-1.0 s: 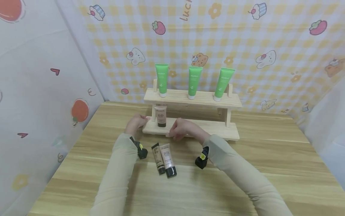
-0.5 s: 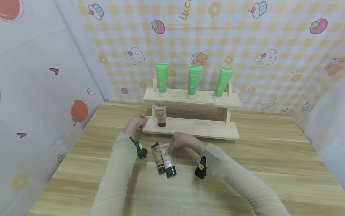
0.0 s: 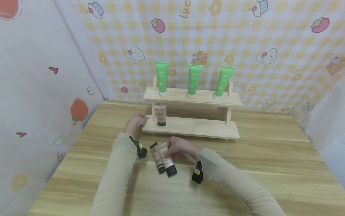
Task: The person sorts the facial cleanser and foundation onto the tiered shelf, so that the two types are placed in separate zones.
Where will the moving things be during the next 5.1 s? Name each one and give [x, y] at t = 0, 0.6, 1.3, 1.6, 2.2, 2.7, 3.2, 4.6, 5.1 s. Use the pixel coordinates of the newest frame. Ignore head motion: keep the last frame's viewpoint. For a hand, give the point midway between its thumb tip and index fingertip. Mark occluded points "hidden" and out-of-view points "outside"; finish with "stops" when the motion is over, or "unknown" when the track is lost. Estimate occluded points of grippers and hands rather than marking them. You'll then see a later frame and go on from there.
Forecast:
pale pink BB cream tube with black cap: [168, 160] [171, 155] [181, 141] [186, 125] [193, 114] [192, 116] stops
right hand: [163, 158] [167, 153] [178, 136] [185, 123] [193, 111] [191, 115] [191, 117] [167, 137] [155, 153]

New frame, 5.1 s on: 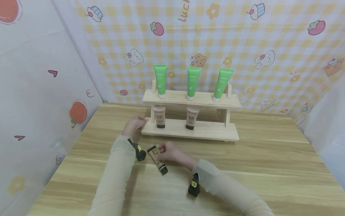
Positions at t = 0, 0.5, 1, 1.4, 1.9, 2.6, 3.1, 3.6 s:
slim tan foundation tube with black ends: [157, 160] [158, 161] [174, 156] [191, 146] [208, 135] [220, 118] [221, 119] [221, 121]
right hand: [154, 155] [153, 159] [170, 152] [188, 142] [207, 130] [220, 116] [221, 119] [220, 122]

